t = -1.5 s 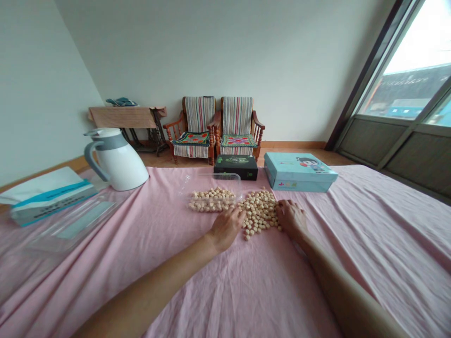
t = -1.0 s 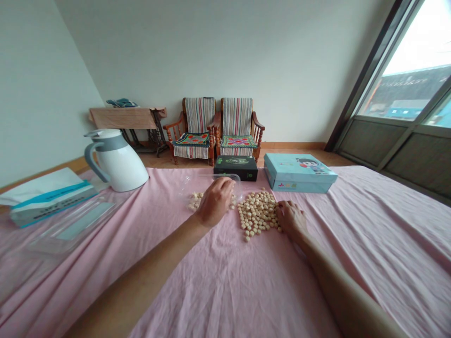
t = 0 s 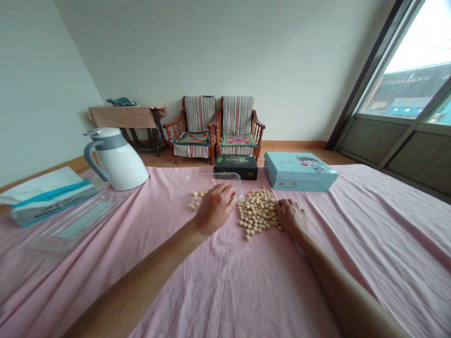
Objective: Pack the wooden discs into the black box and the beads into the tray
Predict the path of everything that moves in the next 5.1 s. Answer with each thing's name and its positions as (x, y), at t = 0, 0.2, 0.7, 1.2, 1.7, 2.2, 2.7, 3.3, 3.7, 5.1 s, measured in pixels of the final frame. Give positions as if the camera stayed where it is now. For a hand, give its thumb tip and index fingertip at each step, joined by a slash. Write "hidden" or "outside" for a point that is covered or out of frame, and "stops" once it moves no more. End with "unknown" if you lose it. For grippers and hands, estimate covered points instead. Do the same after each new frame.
left hand: (233, 198)/(235, 199) (234, 192)/(236, 189) (240, 229)/(245, 232) (228, 192)/(232, 188) (244, 232)/(248, 233) (248, 227)/(245, 228) (238, 217)/(240, 217) (250, 236)/(253, 237) (241, 223)/(245, 224) (245, 221)/(246, 225)

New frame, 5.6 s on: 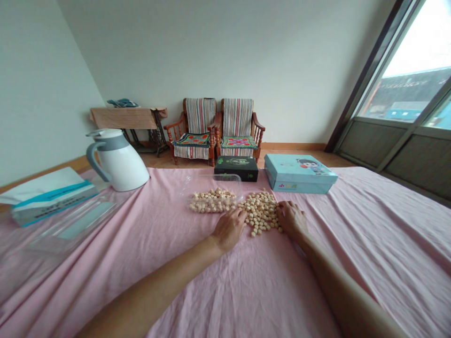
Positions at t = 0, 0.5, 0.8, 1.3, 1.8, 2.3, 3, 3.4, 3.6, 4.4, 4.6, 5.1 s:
left hand: (243, 224)/(246, 223) (235, 191)/(238, 187) (243, 215)/(247, 217) (243, 225)/(248, 227) (241, 201)/(243, 202) (245, 226)/(249, 227) (250, 223)/(251, 226) (251, 225)/(253, 226) (232, 185)/(234, 181) (250, 208)/(252, 208) (236, 184)/(238, 179) (254, 236)/(259, 233)

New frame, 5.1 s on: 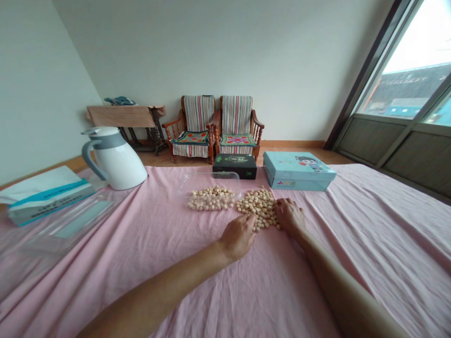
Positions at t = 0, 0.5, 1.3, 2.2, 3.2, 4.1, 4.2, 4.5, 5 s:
round wooden bead: hidden hidden (252, 233) (245, 245) stops
left hand: (252, 234)/(257, 230) (243, 197)/(245, 197) (259, 228)/(257, 206) (228, 231)/(228, 228) (216, 198)/(220, 198) (233, 235)/(235, 233) (233, 235)/(237, 230) (232, 235)/(233, 236) (213, 187)/(216, 181)

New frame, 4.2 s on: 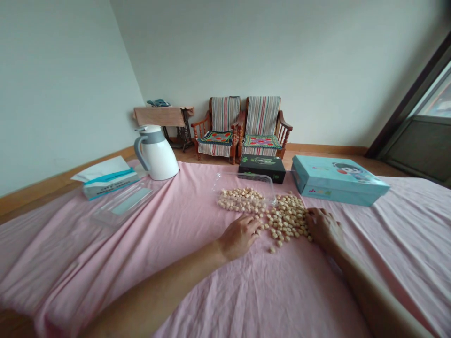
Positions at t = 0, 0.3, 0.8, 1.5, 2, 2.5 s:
left hand: (259, 236)/(263, 232) (258, 236)/(259, 238) (242, 186)/(246, 180) (257, 229)/(260, 228) (253, 198)/(254, 192) (257, 207)/(263, 203)

